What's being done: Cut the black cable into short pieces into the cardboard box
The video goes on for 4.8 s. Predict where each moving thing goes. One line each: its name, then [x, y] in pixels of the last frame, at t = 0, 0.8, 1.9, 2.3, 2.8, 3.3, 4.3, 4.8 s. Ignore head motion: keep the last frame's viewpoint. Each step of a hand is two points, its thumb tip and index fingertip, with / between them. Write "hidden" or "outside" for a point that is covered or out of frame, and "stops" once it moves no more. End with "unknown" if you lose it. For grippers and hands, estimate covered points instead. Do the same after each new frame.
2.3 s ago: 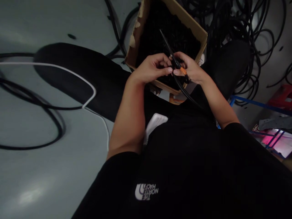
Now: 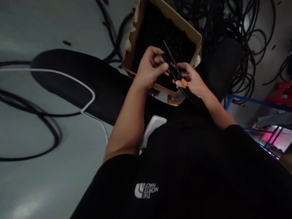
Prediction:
scissors with black and orange handles: [177, 68] [181, 68] [178, 65] [181, 64] [184, 73] [189, 74] [191, 80] [191, 80]
long black cable: [175, 76] [171, 71] [173, 72] [174, 74] [166, 65] [165, 64] [169, 71] [169, 71]
left hand: [168, 66]/[160, 56] [160, 57]/[158, 46] [171, 63]/[168, 57] [170, 67]/[171, 62] [154, 51]/[155, 47] [154, 52]/[155, 44] [145, 37]/[156, 45] [145, 37]/[157, 46]
right hand: [171, 80]/[172, 67] [174, 75]/[173, 69] [172, 76]/[172, 65] [171, 72]/[172, 65] [182, 85]/[179, 73] [185, 86]/[181, 74] [187, 92]/[184, 80] [188, 91]/[186, 79]

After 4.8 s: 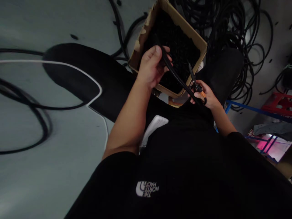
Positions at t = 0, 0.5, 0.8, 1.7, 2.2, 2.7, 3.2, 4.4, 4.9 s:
scissors with black and orange handles: [195, 84] [195, 84] [197, 81] [178, 82] [176, 74] [176, 80] [175, 80] hidden [176, 80]
long black cable: [175, 74] [175, 75] [172, 75] [141, 82] [155, 93] [155, 96] [156, 98] [162, 96] [161, 98]
left hand: [157, 42]/[166, 50] [159, 43]/[166, 52] [151, 37]/[161, 50] [147, 48]/[146, 50] [167, 74]/[161, 76] [171, 78]/[162, 76] [173, 78]/[165, 78] [173, 72]/[169, 71] [176, 77]/[164, 76]
right hand: [192, 95]/[190, 83] [191, 94]/[190, 83] [194, 87]/[191, 79] [174, 92]/[174, 81] [166, 77]/[171, 75] [176, 87]/[176, 82] [173, 86]/[174, 82] unknown

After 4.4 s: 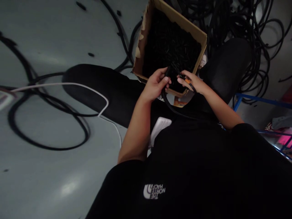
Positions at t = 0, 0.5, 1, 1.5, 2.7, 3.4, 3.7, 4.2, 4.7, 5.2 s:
scissors with black and orange handles: hidden [177, 79] [179, 80] [180, 80] [181, 83] [166, 71] [161, 67] [155, 64] [150, 65] [143, 71]
long black cable: [165, 97] [164, 100] [165, 101] [162, 102] [170, 99] [169, 94] [167, 93] [167, 91] [166, 93] [155, 92]
left hand: [172, 72]/[169, 71] [175, 77]/[165, 78] [176, 78]/[167, 79] [175, 75]/[165, 81] [182, 79]/[172, 81] [166, 65]/[163, 72] [162, 63]/[160, 69] [155, 59]/[154, 67] [145, 64]/[143, 67] [142, 71]/[140, 73]

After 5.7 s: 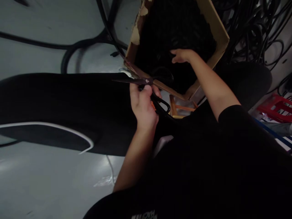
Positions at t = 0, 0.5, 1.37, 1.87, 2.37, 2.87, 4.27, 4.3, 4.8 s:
scissors with black and orange handles: [149, 82] [149, 81] [151, 80] [152, 81] [149, 83] [173, 87] [186, 124] [186, 124] [197, 107]
long black cable: [160, 111] [160, 110] [163, 110] [163, 111] [164, 111] [169, 115] [131, 90] [130, 89] [162, 118]
left hand: [149, 87]/[145, 84] [149, 85]/[144, 83] [151, 80]/[149, 84] [152, 80]/[149, 82] [148, 73]/[143, 81] [176, 92]/[168, 86] [49, 47]/[81, 56] [34, 42]/[69, 52] [176, 108]/[164, 99]
right hand: [173, 64]/[169, 54] [173, 29]/[172, 12] [170, 59]/[173, 47] [171, 68]/[168, 54] [169, 73]/[166, 70] [174, 98]/[174, 85] [183, 137]/[181, 121] [184, 138]/[181, 121] [194, 119]/[191, 100]

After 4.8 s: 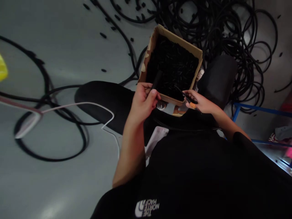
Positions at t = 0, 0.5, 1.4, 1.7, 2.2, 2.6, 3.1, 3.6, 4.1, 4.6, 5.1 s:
scissors with black and orange handles: [186, 96] [178, 95] [177, 99] [176, 99] [177, 99] [178, 94] [178, 103] [181, 93] stops
long black cable: [152, 100] [161, 115] [160, 118] [158, 117] [161, 117] [169, 105] [162, 100] [161, 108] [163, 113] stops
left hand: [158, 88]/[154, 88] [174, 98]/[167, 96] [172, 94]/[166, 97] [168, 97]/[167, 100] [173, 97]/[169, 100] [163, 88]/[162, 87] [145, 77]/[146, 85] [154, 81]/[155, 82] [175, 94]/[166, 94] [172, 90]/[167, 95] [164, 84]/[162, 93]
right hand: [183, 105]/[180, 93] [172, 101]/[176, 98] [178, 104]/[175, 99] [176, 104]/[174, 101] [179, 102]/[177, 102] [177, 100]/[176, 97] [177, 111]/[175, 106] [174, 99]/[173, 94] [172, 97]/[174, 95] [172, 98]/[176, 96] [173, 98]/[178, 99]

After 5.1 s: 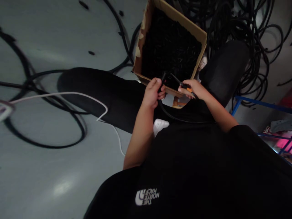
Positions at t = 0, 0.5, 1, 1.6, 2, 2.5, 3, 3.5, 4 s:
left hand: [163, 73]/[160, 83] [171, 79]/[164, 82] [170, 79]/[164, 82] [170, 82]/[161, 87] [168, 77]/[159, 84] [174, 78]/[165, 83] [177, 82]/[169, 84] [174, 78]/[167, 82] [173, 78]/[165, 81]
right hand: [173, 90]/[178, 91] [171, 88]/[173, 86] [176, 89]/[177, 89] [178, 92]/[177, 91] [177, 90]/[179, 89] [173, 91]/[175, 89] [173, 90]/[176, 86] [174, 88]/[178, 87] [172, 90]/[175, 88]

